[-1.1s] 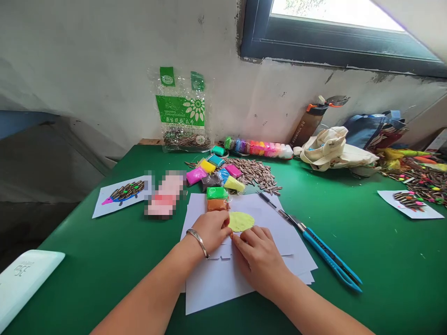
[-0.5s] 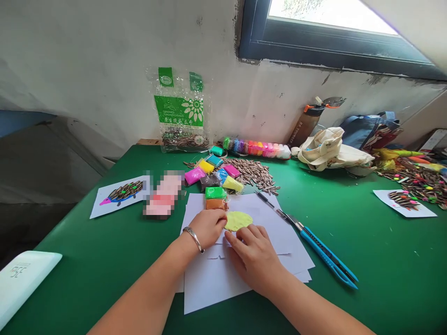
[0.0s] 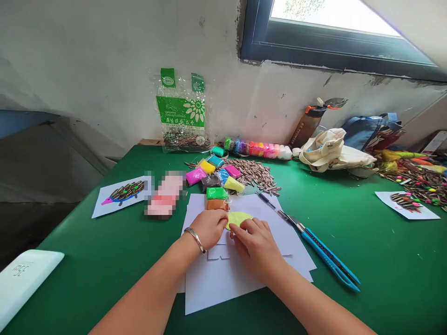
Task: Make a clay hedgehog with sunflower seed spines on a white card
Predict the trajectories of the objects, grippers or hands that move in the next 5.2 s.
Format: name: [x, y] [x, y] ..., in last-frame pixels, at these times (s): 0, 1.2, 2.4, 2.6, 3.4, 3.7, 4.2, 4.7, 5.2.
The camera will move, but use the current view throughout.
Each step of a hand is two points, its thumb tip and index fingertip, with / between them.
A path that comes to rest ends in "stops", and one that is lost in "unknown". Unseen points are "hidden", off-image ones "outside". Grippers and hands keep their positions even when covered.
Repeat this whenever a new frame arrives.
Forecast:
left hand: [225, 220]/[228, 226] [217, 211]/[224, 207] [227, 220]/[229, 220] [227, 220]/[230, 218] [219, 206]/[223, 206] [215, 204]/[218, 199] [214, 203]/[217, 197] [227, 209]/[233, 205] [224, 206]/[230, 207]
right hand: [237, 235]/[229, 231] [244, 236]/[233, 234] [259, 227]/[248, 224] [257, 230]/[245, 229] [249, 234]/[237, 237] [250, 228]/[239, 230] [250, 222]/[240, 223] [266, 205]/[256, 203] [266, 190]/[264, 196]

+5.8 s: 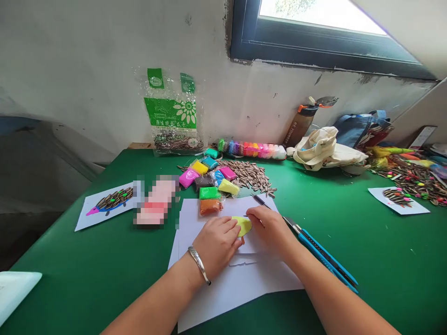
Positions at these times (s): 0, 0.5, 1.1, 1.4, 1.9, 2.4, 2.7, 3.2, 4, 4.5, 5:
sunflower seed: [247, 216] [241, 218] [240, 217] [238, 217] [235, 217] [232, 218] [231, 218] hidden hidden [246, 220] [245, 218]
left hand: [240, 240]/[244, 232] [244, 250]/[246, 226] [244, 251]/[246, 227] [244, 251]/[245, 227] [244, 252]/[244, 232] [244, 254]/[245, 241] [243, 252]/[246, 241] [244, 252]/[244, 240] [244, 254]/[243, 241] [250, 256]/[249, 230] [253, 255]/[250, 226]
right hand: [251, 215]/[246, 218] [245, 218]/[243, 222] [245, 215]/[243, 221] [243, 216]/[241, 222] [240, 213]/[238, 220] [236, 213]/[236, 221] [235, 213]/[236, 222] [231, 216]/[234, 223] [248, 206]/[243, 212] [251, 218]/[249, 224] [249, 217]/[248, 223]

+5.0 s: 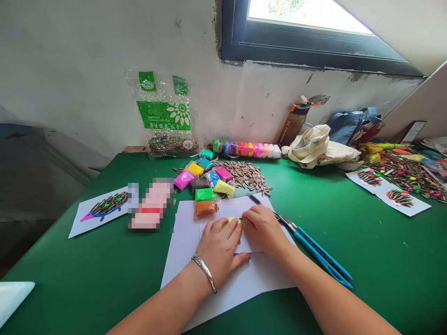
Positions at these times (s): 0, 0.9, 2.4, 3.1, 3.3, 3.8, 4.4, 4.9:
sunflower seed: [241, 219] [248, 221] [248, 224] [249, 226] stops
right hand: [245, 217]/[244, 223] [252, 221]/[250, 227] [253, 225]/[251, 231] [256, 224]/[249, 229] [253, 227]/[247, 232] stops

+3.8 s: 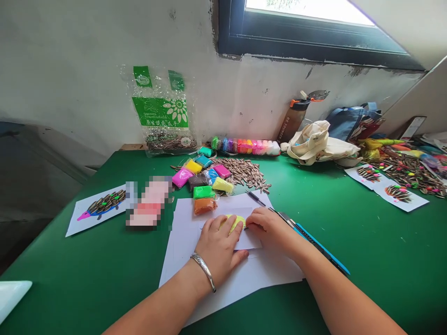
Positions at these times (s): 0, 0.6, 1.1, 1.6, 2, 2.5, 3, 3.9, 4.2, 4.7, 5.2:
left hand: [248, 251]/[245, 224] [247, 251]/[245, 226] [245, 252]/[244, 228] [245, 253]/[245, 229] [231, 233]/[236, 225] [227, 231]/[233, 231] [225, 232]/[232, 232] [225, 233]/[231, 235] [218, 233]/[228, 240] [215, 235]/[230, 236] [215, 233]/[232, 232]
right hand: [250, 224]/[246, 229] [250, 221]/[247, 227] [250, 222]/[246, 227] [250, 222]/[247, 228] [250, 222]/[246, 227] [242, 230]/[241, 237] [241, 230]/[240, 238] [237, 232]/[239, 239] [237, 233]/[236, 240] [233, 234]/[230, 239] [233, 235]/[230, 239]

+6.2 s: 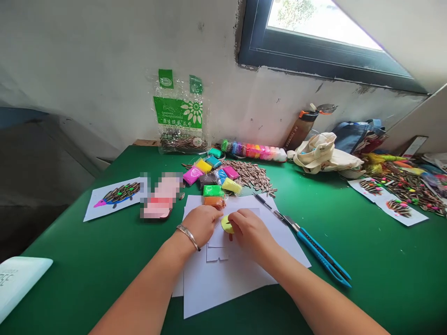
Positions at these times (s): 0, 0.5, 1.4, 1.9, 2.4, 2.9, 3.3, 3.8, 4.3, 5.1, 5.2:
right hand: [236, 223]/[233, 230] [229, 218]/[229, 224] [256, 220]/[246, 220] [259, 236]/[243, 233] [253, 237]/[238, 234] [244, 237]/[232, 236] [256, 229]/[239, 225] [256, 229]/[242, 228] [257, 225]/[245, 224] stops

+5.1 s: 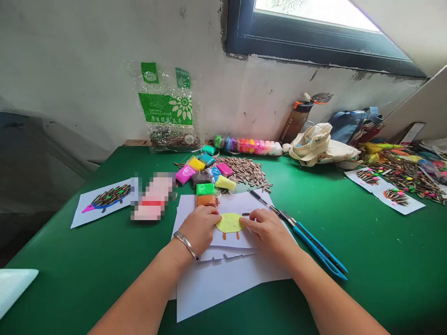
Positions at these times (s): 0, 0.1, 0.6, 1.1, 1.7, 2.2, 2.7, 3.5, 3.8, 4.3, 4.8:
right hand: [250, 224]/[239, 223] [250, 224]/[239, 223] [256, 223]/[241, 222] [258, 222]/[243, 221] [257, 225]/[244, 228] [257, 227]/[244, 231] [253, 225]/[242, 226] [254, 224]/[237, 220] [250, 221]/[235, 220] [237, 226]/[230, 223] [233, 226]/[228, 220]

